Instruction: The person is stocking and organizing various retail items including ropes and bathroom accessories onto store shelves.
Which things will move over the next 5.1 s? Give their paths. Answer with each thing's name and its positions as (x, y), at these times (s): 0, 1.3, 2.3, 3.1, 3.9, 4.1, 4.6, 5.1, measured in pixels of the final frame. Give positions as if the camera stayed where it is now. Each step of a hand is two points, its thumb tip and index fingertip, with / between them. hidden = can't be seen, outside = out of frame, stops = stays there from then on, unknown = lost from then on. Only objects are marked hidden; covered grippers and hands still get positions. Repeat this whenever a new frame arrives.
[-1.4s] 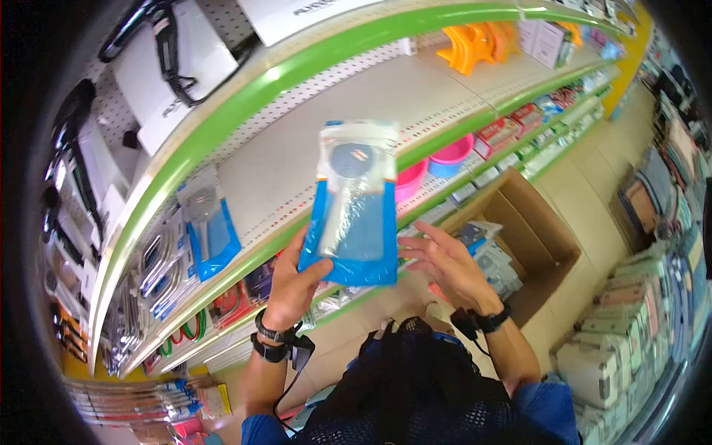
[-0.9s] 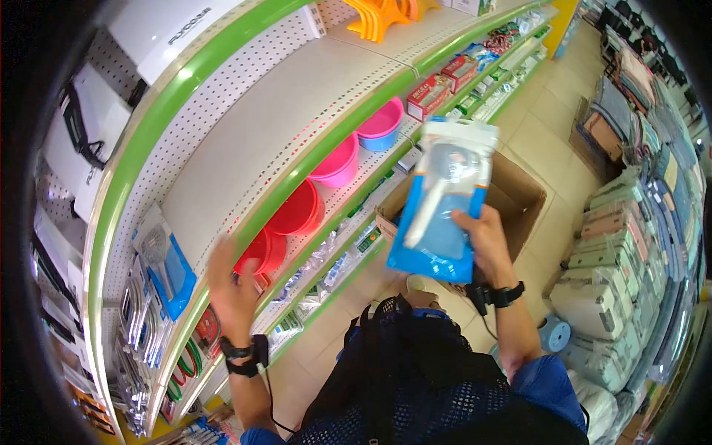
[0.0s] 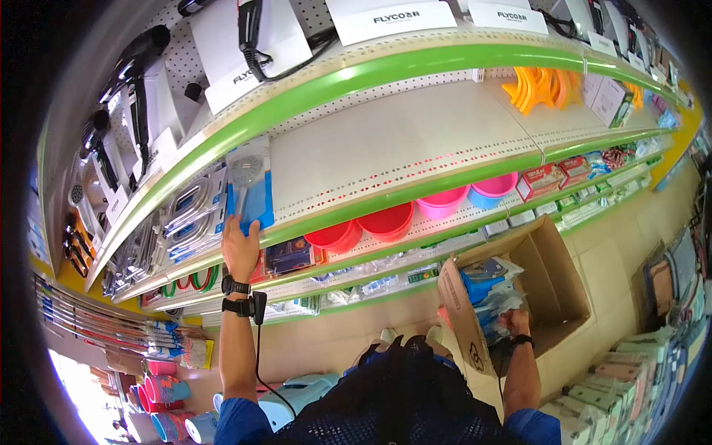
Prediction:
shower head in blue and clear bag: (249, 187) (310, 188) (533, 317) (516, 294) hidden hidden hidden hidden
metal shower hose in blue and white pack: hidden hidden hidden hidden (178, 211) (178, 211) (178, 211) (193, 197)
left hand: (254, 220)/(239, 213) (289, 227)/(279, 194) (298, 199)/(296, 191) (296, 198)/(298, 194) (290, 202)/(288, 197) (288, 202)/(285, 197) (227, 221)/(224, 205) (182, 223)/(184, 198)
right hand: (510, 306)/(508, 303) (431, 261)/(426, 242) (544, 320)/(548, 311) (540, 258)/(537, 258) (448, 130)/(453, 122) (449, 131)/(454, 125) stops

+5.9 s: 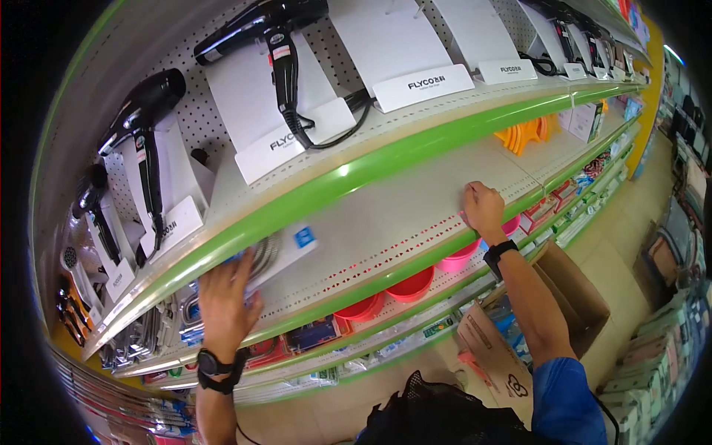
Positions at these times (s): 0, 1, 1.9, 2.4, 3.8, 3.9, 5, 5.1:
metal shower hose in blue and white pack: (254, 260) (352, 242) (391, 219) (473, 182) (479, 193) stops
metal shower hose in blue and white pack: (211, 310) (211, 310) (211, 310) (211, 310) (215, 304) (214, 304) (243, 296) (270, 287)
left hand: (250, 292)/(248, 248) (321, 265)/(308, 252) (324, 264)/(310, 252) (326, 264)/(317, 254) (197, 295)/(197, 280) (201, 300)/(203, 283) (243, 330)/(235, 294) (275, 319)/(265, 279)
right hand: (469, 186)/(469, 187) (466, 185)/(466, 183) (406, 223)/(397, 218) (482, 184)/(478, 172) (488, 181)/(489, 182) (488, 180)/(489, 182) (496, 178)/(496, 180) (496, 180)/(496, 181)

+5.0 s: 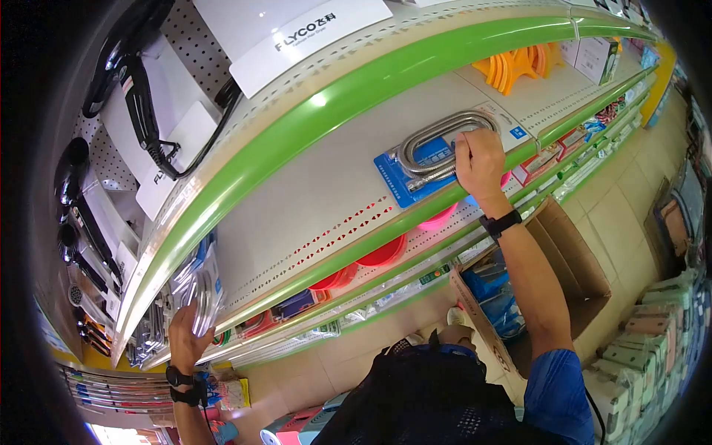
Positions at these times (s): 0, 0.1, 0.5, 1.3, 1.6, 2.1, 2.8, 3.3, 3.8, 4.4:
metal shower hose in blue and white pack: (201, 298) (214, 293) (341, 149) (429, 101) (424, 102) (422, 102) (414, 117) stops
left hand: (208, 329)/(193, 299) (224, 322)/(207, 288) (347, 174)/(338, 130) (420, 124)/(430, 99) (406, 123)/(404, 103) (405, 123)/(397, 109) (342, 174)/(333, 147) (192, 319)/(189, 301) (193, 291)/(179, 274) (191, 273)/(182, 254)
right hand: (462, 135)/(463, 137) (462, 137)/(463, 138) (464, 138)/(464, 139) (462, 138)/(468, 144) (462, 138)/(465, 139) (454, 135)/(464, 134) (456, 136)/(458, 134) (404, 174)/(400, 162) (335, 227)/(333, 217) (341, 230)/(347, 223)

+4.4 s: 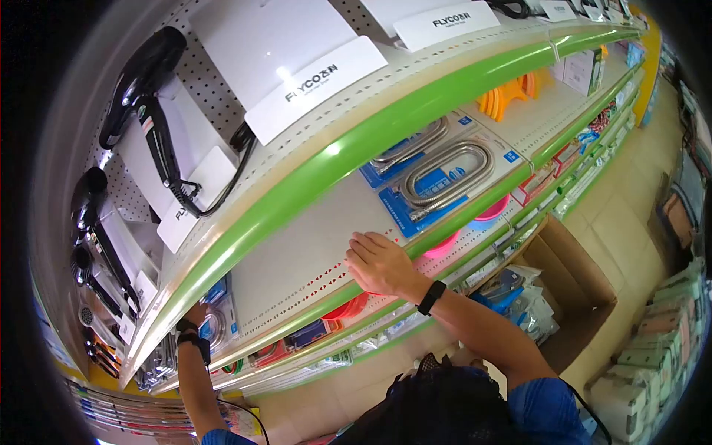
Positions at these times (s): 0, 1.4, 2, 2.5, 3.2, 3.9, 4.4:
metal shower hose in blue pack: (211, 294) (437, 117) (426, 129) (418, 134) (426, 138) stops
left hand: (204, 303)/(195, 285) (430, 133)/(431, 112) (401, 155)/(393, 136) (382, 157)/(363, 142) (299, 190)/(299, 176) (210, 305)/(204, 295) (214, 286)/(210, 275)

